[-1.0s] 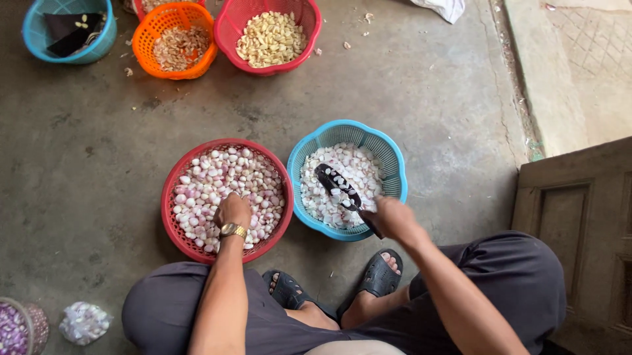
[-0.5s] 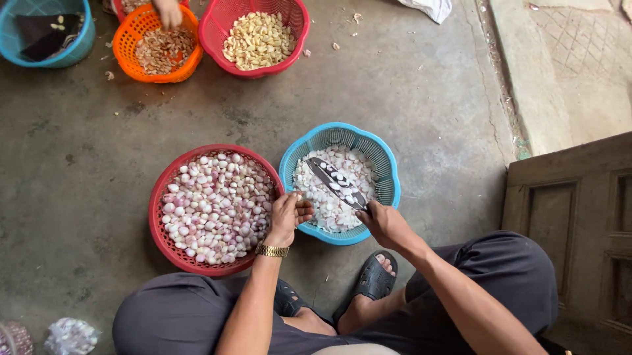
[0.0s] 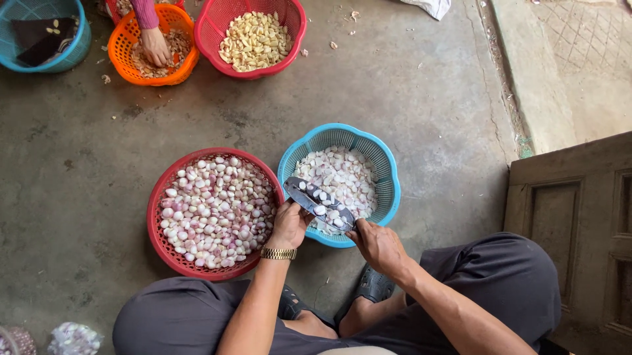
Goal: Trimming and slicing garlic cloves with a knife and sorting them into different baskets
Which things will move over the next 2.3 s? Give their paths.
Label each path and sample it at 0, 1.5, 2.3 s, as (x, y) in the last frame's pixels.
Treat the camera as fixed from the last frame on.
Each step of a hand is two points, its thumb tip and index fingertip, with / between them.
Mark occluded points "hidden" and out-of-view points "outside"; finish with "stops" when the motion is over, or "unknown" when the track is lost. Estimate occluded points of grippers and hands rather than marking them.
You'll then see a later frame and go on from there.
black slicing knife: (322, 207) (331, 196) (332, 197)
left hand: (305, 195)/(306, 189) (309, 193)/(314, 200) (288, 172)/(297, 175)

